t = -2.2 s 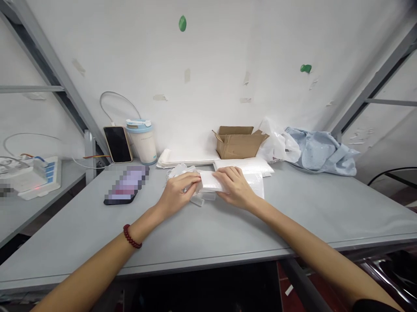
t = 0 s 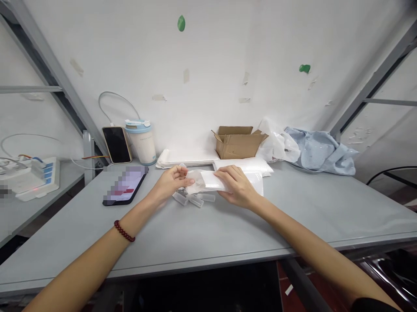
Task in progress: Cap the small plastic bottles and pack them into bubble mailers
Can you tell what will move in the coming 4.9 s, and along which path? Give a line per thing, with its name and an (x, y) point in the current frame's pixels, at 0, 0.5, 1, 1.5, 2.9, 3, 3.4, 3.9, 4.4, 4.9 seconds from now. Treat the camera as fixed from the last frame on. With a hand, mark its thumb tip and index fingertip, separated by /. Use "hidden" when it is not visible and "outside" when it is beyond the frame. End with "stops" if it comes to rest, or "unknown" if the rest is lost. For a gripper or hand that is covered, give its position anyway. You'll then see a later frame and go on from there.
white bubble mailer: (229, 182) (226, 189) (223, 186) (228, 186) (261, 196) (261, 199) (257, 195) (260, 188) stops
left hand: (196, 180)/(192, 173) (198, 193)/(188, 193) (199, 193)/(196, 195) (196, 174)/(196, 187) (239, 199)/(240, 207) (240, 202)/(242, 216) (234, 196)/(234, 212) (232, 194)/(234, 207) (219, 179)/(215, 188) (195, 160)/(195, 161)
right hand: (220, 187)/(214, 176) (214, 196)/(206, 185) (216, 191)/(210, 178) (216, 187)/(207, 180) (255, 179)/(250, 176) (257, 177)/(249, 170) (248, 169)/(240, 165) (242, 170)/(237, 169) (242, 172)/(238, 163) (240, 172)/(235, 167)

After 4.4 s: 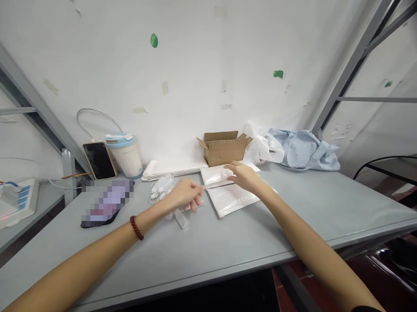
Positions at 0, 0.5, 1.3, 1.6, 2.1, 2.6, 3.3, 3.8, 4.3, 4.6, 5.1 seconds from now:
white bubble mailer: (175, 167) (176, 165) (187, 176) (194, 173) (192, 168) (221, 185) (225, 183) (230, 186) (225, 188) stops
small clear plastic bottle: hidden (195, 205) (195, 205) (195, 205) (195, 205) (195, 204) (195, 204) (181, 190) (183, 183) (186, 187) hidden
left hand: (205, 186)/(201, 197) (182, 169)/(182, 170) (185, 188)/(184, 191) (162, 172)/(159, 167) (165, 175)/(157, 166) (191, 204)/(195, 196) (186, 207)/(181, 208) (186, 195)/(189, 193) (184, 182)/(186, 174) (187, 186)/(184, 185) (190, 193)/(195, 195)
right hand: (230, 177)/(224, 168) (227, 177)/(222, 173) (215, 181)/(205, 175) (224, 174)/(209, 167) (219, 178)/(207, 168) (207, 203)/(195, 175) (212, 190)/(199, 179) (212, 192)/(204, 178) (208, 195)/(200, 179) (209, 193)/(203, 177) (210, 191)/(204, 178)

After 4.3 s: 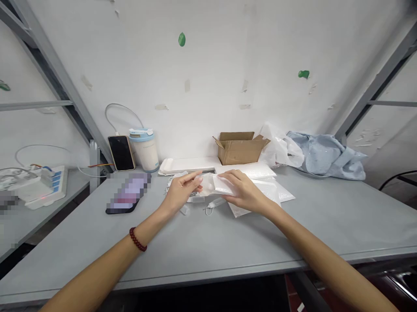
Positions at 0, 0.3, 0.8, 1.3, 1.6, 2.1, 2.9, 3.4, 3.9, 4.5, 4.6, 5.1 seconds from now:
white bubble mailer: (242, 188) (244, 187) (245, 188) (253, 182) (252, 182) (250, 183) (243, 192) (251, 180) (246, 182) (240, 190) (240, 190) (237, 193)
small capped plastic bottle with ring: (216, 203) (216, 203) (216, 203) (217, 202) (215, 204) (205, 180) hidden hidden hidden hidden hidden hidden
small clear plastic bottle: (184, 210) (184, 210) (184, 210) (184, 210) (184, 210) (184, 210) (183, 209) (183, 208) (203, 200) (204, 188) (207, 188) hidden
left hand: (203, 179)/(202, 172) (205, 184)/(201, 182) (209, 190)/(213, 192) (210, 207)/(209, 213) (203, 212)/(203, 216) (198, 186)/(194, 189) (205, 192)/(205, 197) (189, 200)/(199, 199) (197, 201)/(204, 197) (206, 191)/(207, 186) (205, 191)/(207, 185) (206, 192)/(199, 177)
right hand: (224, 195)/(217, 178) (225, 192)/(220, 176) (226, 190)/(220, 177) (232, 179)/(230, 166) (232, 180)/(229, 168) (230, 183)/(227, 170) (226, 195)/(215, 184) (233, 181)/(227, 169) (230, 183)/(225, 171) (223, 194)/(216, 182) (224, 195)/(215, 183) (224, 198)/(214, 185)

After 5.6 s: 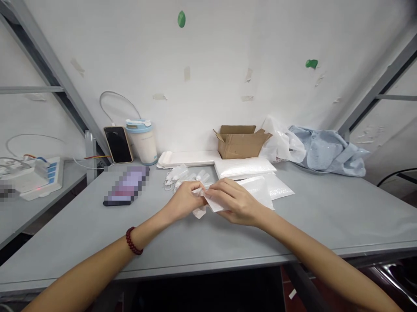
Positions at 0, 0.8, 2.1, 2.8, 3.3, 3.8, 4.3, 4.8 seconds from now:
white bubble mailer: (238, 195) (238, 196) (243, 193) (244, 187) (278, 185) (271, 186) (261, 186) (265, 183)
left hand: (209, 200)/(204, 198) (210, 185)/(209, 191) (206, 182)/(207, 189) (205, 192)/(212, 195) (231, 193)/(227, 207) (237, 194)/(235, 203) (239, 193)/(236, 213) (234, 191)/(229, 195)
right hand: (218, 203)/(205, 195) (218, 196)/(210, 184) (223, 193)/(215, 185) (220, 196)/(213, 192) (233, 179)/(224, 181) (240, 175)/(239, 172) stops

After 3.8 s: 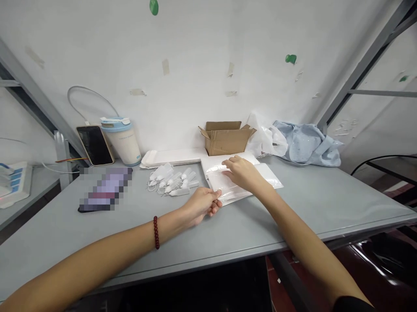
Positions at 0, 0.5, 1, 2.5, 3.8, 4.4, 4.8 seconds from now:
white bubble mailer: (244, 182) (235, 182) (239, 179) (240, 184) stops
white bubble mailer: (173, 156) (173, 156) (173, 156) (174, 152) (199, 158) (219, 180) (221, 179)
left hand: (221, 191)/(218, 200) (223, 190)/(220, 210) (219, 188)/(213, 192) (174, 156)/(175, 156) (162, 156)/(164, 155) (189, 177)/(188, 170) (184, 173)/(182, 176)
right hand: (224, 172)/(224, 168) (227, 173)/(228, 171) (225, 173)/(226, 169) (225, 167)/(227, 167) (228, 163)/(221, 169) (206, 196)/(198, 167) (209, 186)/(202, 170)

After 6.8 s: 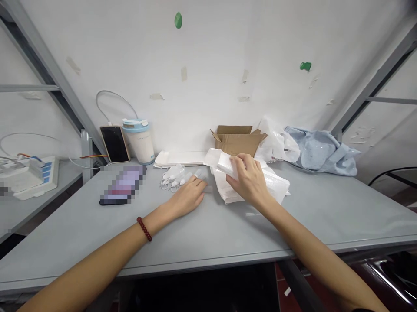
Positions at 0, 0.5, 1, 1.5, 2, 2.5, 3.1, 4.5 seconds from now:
white bubble mailer: (248, 175) (247, 176) (241, 183) (241, 183) (253, 177) (252, 177) (246, 180) (236, 168)
small clear plastic bottle: (200, 176) (189, 161) (199, 174) hidden hidden hidden hidden hidden
small capped plastic bottle: hidden hidden hidden hidden (189, 176) (190, 176) (202, 176) hidden
left hand: (205, 193)/(209, 189) (190, 165)/(193, 159) (201, 177)/(203, 172) (202, 179)/(209, 180) (193, 181)/(192, 181) (189, 176)/(189, 181) (202, 173)/(203, 175) (209, 183)/(213, 182)
right hand: (233, 173)/(231, 161) (232, 175)/(229, 164) (222, 183)/(217, 173) (222, 183)/(216, 173) (235, 173)/(231, 162) (233, 175)/(229, 165) (226, 181)/(221, 171) (231, 174)/(220, 166)

